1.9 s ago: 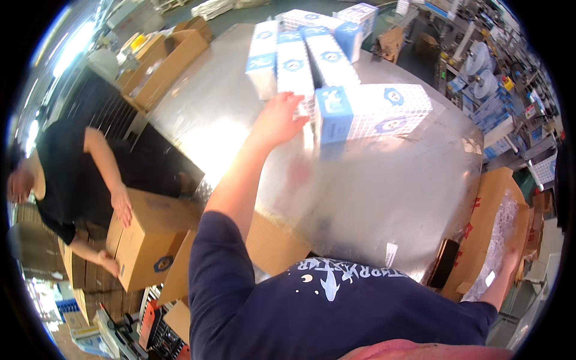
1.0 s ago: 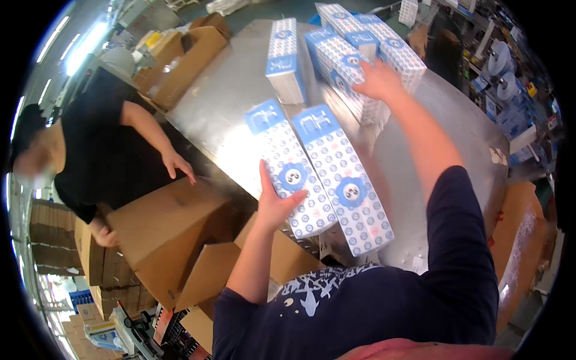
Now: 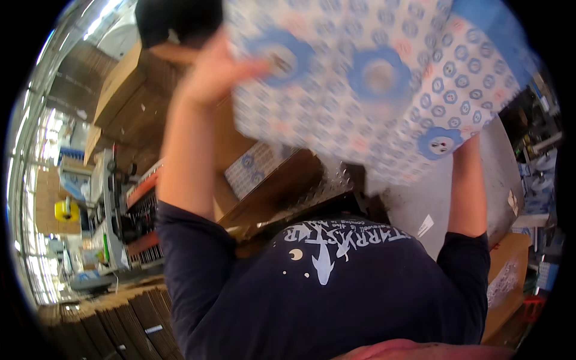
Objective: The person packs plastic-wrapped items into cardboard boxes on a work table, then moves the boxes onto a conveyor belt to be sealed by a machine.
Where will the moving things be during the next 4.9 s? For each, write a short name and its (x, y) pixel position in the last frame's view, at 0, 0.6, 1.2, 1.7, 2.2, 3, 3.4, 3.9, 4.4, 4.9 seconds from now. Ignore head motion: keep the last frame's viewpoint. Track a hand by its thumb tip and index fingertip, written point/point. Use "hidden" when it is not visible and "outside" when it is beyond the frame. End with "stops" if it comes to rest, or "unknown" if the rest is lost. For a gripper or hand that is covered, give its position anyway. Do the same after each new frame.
blue and white tissue pack: (275, 67) (259, 143) (252, 147) (273, 183) (241, 212) (265, 202) hidden hidden hidden hidden
blue and white tissue pack: (378, 76) (249, 192) (249, 192) (249, 192) (249, 192) (249, 192) (249, 192) hidden hidden hidden
blue and white tissue pack: (455, 99) (232, 157) (232, 157) (232, 157) (232, 157) (232, 157) (232, 157) hidden hidden hidden
brown cardboard box: (261, 175) (261, 175) (261, 175) (261, 175) (264, 180) (268, 170) (251, 171) (259, 172) (165, 191) (144, 197)
left hand: (268, 74)/(274, 37) (231, 194)/(233, 178) (242, 214)/(236, 191) (236, 196)/(224, 182) (193, 189)/(180, 175) (233, 252)/(247, 227) (240, 196)/(220, 173) (222, 177)/(212, 168) (166, 191)/(152, 182) (143, 194)/(135, 192)
right hand: (460, 97)/(439, 80) (311, 147)/(315, 146) (279, 142)/(258, 110) (289, 160)/(263, 149) (285, 213)/(254, 213) (339, 141)/(345, 125) (253, 139)/(248, 134) (298, 151)/(296, 130) (188, 175)/(186, 166) (154, 176)/(154, 170)

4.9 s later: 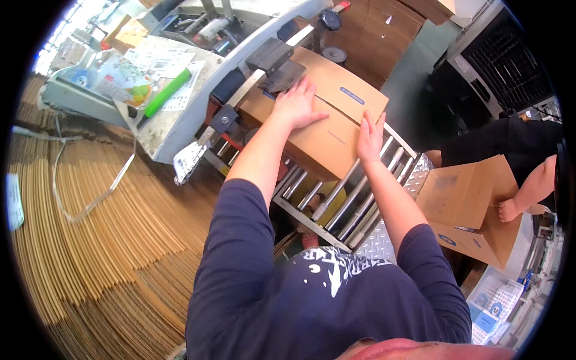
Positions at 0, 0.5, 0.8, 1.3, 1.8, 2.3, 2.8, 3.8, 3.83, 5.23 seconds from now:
brown cardboard box: (320, 112) (286, 116) (286, 116) hidden hidden hidden hidden hidden hidden hidden
brown cardboard box: hidden (287, 263) (287, 263) (266, 290) (260, 286) outside outside (445, 285) (444, 288) (435, 271)
left hand: (327, 113)/(311, 83) (294, 168)/(286, 147) (283, 308)/(276, 300) (269, 286)/(257, 269) (256, 287)/(256, 281) (286, 359)/(290, 356) outside outside/(417, 335) outside/(417, 331) (415, 309)/(419, 292)
right hand: (363, 122)/(367, 112) (355, 289)/(354, 284) (403, 292)/(402, 290) (354, 317)/(355, 310) (354, 316)/(356, 309) (430, 306)/(433, 298) outside (441, 315)/(447, 296) (450, 315)/(454, 295) (472, 296)/(485, 282)

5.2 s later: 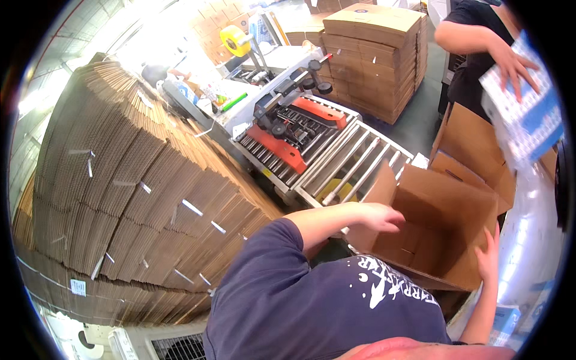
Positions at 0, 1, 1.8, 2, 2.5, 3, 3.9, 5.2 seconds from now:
brown cardboard box: (428, 229) (412, 242) (415, 221) stops
blue and white tissue pack: hidden outside (491, 323) (494, 320) (490, 316) (512, 303) (424, 263) hidden
blue and white tissue pack: hidden hidden (497, 332) (498, 327) (485, 331) (506, 326) (401, 262) (401, 262)
blue and white tissue pack: hidden hidden hidden hidden (475, 355) outside (372, 273) (372, 273)
left hand: (392, 241)/(399, 231) (380, 229)/(385, 200) (485, 318)/(500, 288) (490, 309)/(502, 280) (488, 307)/(497, 289) (475, 320)/(493, 310) (418, 255)/(427, 246) (419, 259)/(423, 255)
right hand: (480, 248)/(489, 226) (490, 341)/(510, 324) (500, 337)/(506, 328) unknown

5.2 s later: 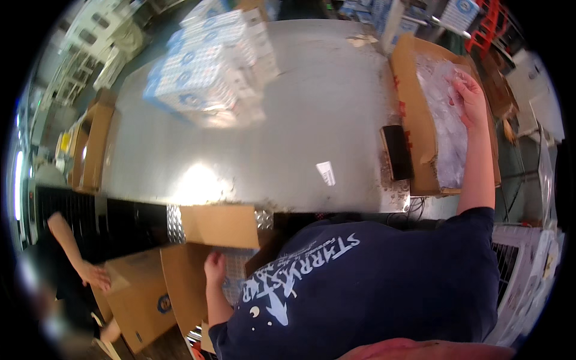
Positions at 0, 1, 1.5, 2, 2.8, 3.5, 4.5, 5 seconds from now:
brown cardboard box: (220, 265) (220, 265) (220, 265) (220, 265) (220, 265) (220, 265) (221, 275) (212, 285)
clear plastic bag: (445, 94) (194, 264) hidden hidden hidden hidden hidden hidden
blue and white tissue pack: (189, 85) (189, 85) (189, 85) (189, 85) (194, 173) (186, 318) (172, 348) (172, 348)
blue and white tissue pack: hidden hidden (170, 86) (170, 86) (232, 141) (207, 307) stops
blue and white tissue pack: hidden hidden (178, 63) (177, 61) (250, 101) (237, 292) (237, 292) hidden
left hand: (223, 257)/(219, 253) (198, 272)/(197, 271) (196, 198)/(193, 188) (178, 152)/(168, 148) (206, 179)/(195, 164) (188, 295)/(179, 288) (245, 318)/(233, 307) (227, 306)/(203, 312)
right hand: (447, 82)/(444, 74) (180, 247)/(178, 239) (372, 91)/(376, 92) (215, 42)/(225, 32) (251, 100)/(249, 101) (191, 222)/(192, 215) (198, 228)/(190, 220) (171, 264)/(168, 258)

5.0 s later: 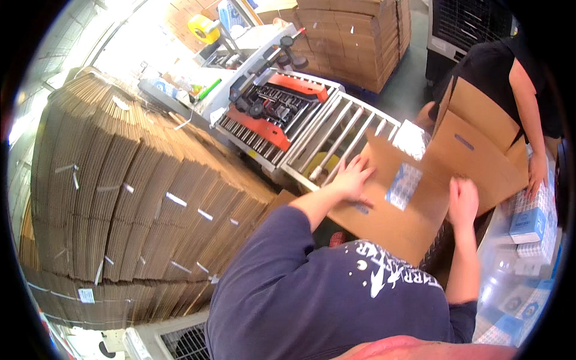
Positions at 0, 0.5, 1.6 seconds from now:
brown cardboard box: (396, 198) (379, 166) (286, 95)
left hand: (368, 202)/(374, 165) (358, 125)/(357, 110) (286, 106)/(282, 92)
right hand: (451, 190)/(456, 189) (405, 183)/(419, 181) (317, 145)/(319, 150)

